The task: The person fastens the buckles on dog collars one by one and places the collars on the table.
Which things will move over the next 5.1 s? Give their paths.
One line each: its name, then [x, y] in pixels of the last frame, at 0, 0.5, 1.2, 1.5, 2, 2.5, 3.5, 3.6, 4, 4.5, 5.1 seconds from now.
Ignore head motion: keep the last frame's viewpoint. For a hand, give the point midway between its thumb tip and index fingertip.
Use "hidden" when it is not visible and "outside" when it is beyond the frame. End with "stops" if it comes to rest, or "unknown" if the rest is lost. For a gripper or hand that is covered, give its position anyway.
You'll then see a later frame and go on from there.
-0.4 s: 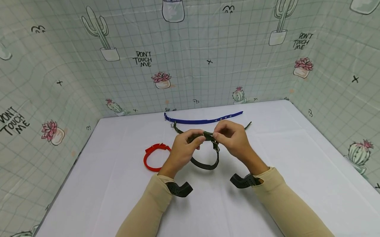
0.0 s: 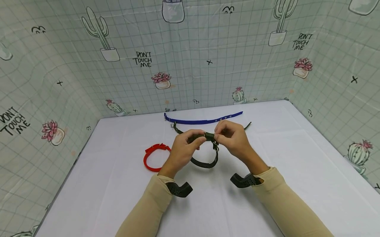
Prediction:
dark green dog collar: [204, 150] [203, 150] [201, 144] [200, 144] [203, 143] [201, 150] [194, 140] [194, 140] [194, 145] [192, 151] [191, 155]
left hand: [207, 136] [207, 136] [196, 131] [193, 132] [200, 136] [201, 134] [184, 127] [184, 127] [185, 133] [182, 144] [181, 150]
right hand: [217, 136] [213, 136] [210, 132] [209, 134] [207, 136] [207, 134] [206, 138] [206, 138] [206, 141] [202, 146] [201, 147]

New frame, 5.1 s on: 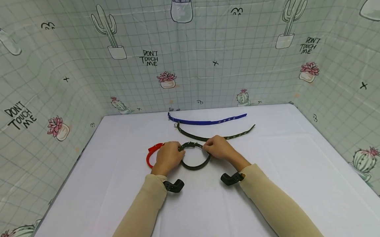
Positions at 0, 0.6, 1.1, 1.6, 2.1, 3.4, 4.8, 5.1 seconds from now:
dark green dog collar: [210, 139] [210, 139] [210, 139] [215, 140] [214, 140] [215, 138] [212, 148] [213, 149]
left hand: [185, 150] [185, 146] [191, 139] [195, 133] [195, 131] [190, 134] [189, 119] [189, 122]
right hand: [204, 148] [209, 145] [234, 135] [238, 134] [238, 135] [238, 135] [231, 130] [232, 128]

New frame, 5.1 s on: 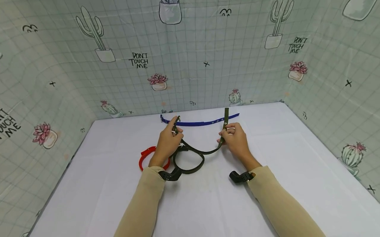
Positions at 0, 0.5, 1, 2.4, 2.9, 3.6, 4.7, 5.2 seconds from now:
left hand: [181, 124] [179, 123] [177, 124] [184, 123] [188, 125] [193, 126] [198, 128] [200, 127]
right hand: [225, 129] [223, 126] [220, 127] [211, 128] [206, 131] [206, 131] [202, 132] [203, 133]

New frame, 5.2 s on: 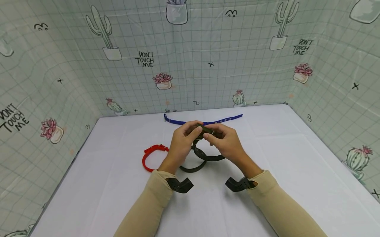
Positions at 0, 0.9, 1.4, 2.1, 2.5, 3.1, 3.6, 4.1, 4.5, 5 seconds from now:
dark green dog collar: [210, 144] [210, 142] [211, 143] [204, 144] [202, 145] stops
left hand: [203, 125] [196, 120] [199, 124] [207, 129] [208, 131] [206, 131] [206, 130] [206, 130] [208, 130] [204, 128]
right hand: [206, 132] [207, 133] [209, 131] [210, 127] [211, 124] [216, 120] [215, 125] [216, 128] [216, 130] [212, 129]

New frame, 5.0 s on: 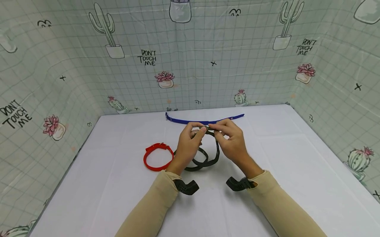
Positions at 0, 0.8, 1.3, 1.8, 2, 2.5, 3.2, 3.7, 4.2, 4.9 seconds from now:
dark green dog collar: [205, 146] [207, 146] [210, 144] [211, 144] [212, 144] [212, 144] [211, 144] [210, 144] [211, 144] [209, 142]
left hand: [207, 127] [203, 126] [197, 123] [203, 126] [208, 130] stops

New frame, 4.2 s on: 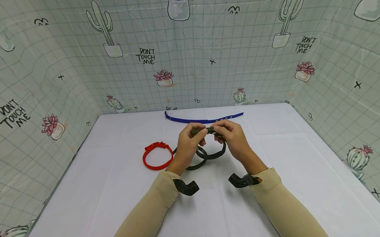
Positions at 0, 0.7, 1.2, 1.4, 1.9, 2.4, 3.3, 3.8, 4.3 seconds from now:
dark green dog collar: [210, 143] [208, 141] [206, 143] [205, 143] [203, 144] [203, 146] [204, 143] stops

